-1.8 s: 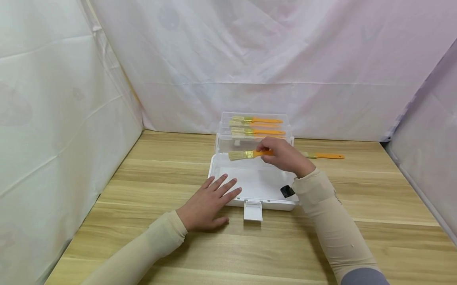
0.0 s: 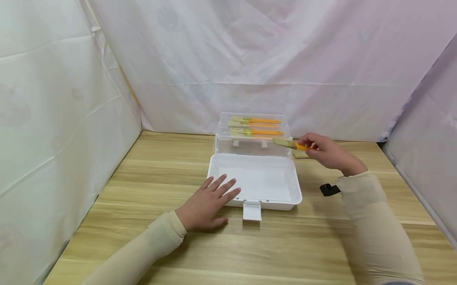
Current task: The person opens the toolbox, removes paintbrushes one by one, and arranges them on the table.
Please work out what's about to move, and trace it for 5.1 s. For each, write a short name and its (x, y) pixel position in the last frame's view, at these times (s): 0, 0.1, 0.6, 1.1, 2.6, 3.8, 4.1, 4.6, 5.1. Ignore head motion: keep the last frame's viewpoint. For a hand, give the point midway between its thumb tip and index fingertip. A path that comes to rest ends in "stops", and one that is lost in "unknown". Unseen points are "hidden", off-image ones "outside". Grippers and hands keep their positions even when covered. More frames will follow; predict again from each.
orange-handled paintbrush: (299, 146) (304, 146) (326, 149) (328, 158) (320, 166) (321, 166) (321, 166) (321, 166) hidden
right hand: (304, 148) (309, 149) (331, 151) (335, 160) (326, 166) (321, 144) (315, 139) (299, 135) (280, 132)

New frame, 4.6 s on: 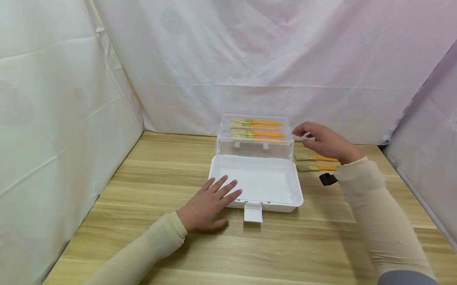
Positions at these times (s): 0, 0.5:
right hand: (300, 137) (282, 134)

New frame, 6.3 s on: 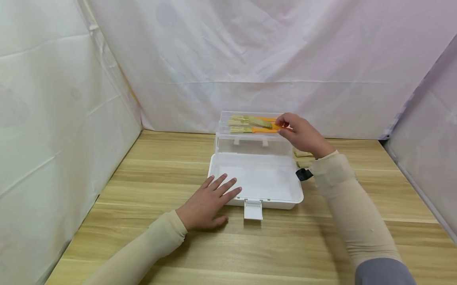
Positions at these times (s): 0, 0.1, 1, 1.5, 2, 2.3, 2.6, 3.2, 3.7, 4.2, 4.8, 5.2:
orange-handled paintbrush: hidden (278, 127) (312, 139) (325, 153) (328, 163) (327, 169) (325, 172) (324, 174) (320, 177) stops

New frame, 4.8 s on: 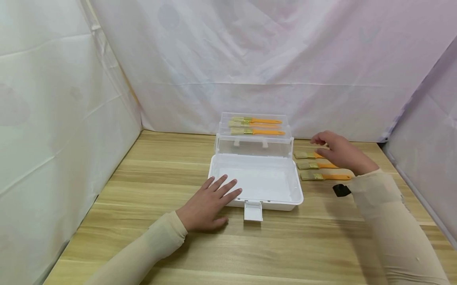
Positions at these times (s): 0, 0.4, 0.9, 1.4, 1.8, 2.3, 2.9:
right hand: (317, 147) (314, 142) (305, 138) (290, 136) (282, 134) (274, 133) unknown

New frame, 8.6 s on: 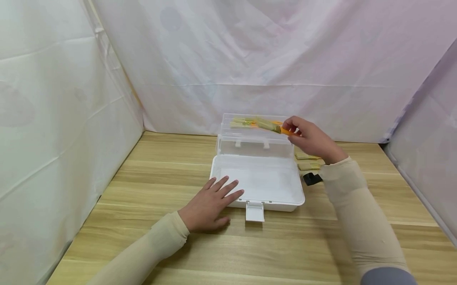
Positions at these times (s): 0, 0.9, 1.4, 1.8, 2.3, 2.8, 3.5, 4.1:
orange-handled paintbrush: (283, 131) (314, 149) (329, 167) (336, 181) (333, 190) stops
right hand: (287, 133) (319, 151) (336, 170) (343, 184) (339, 190) (339, 192) (330, 158) unknown

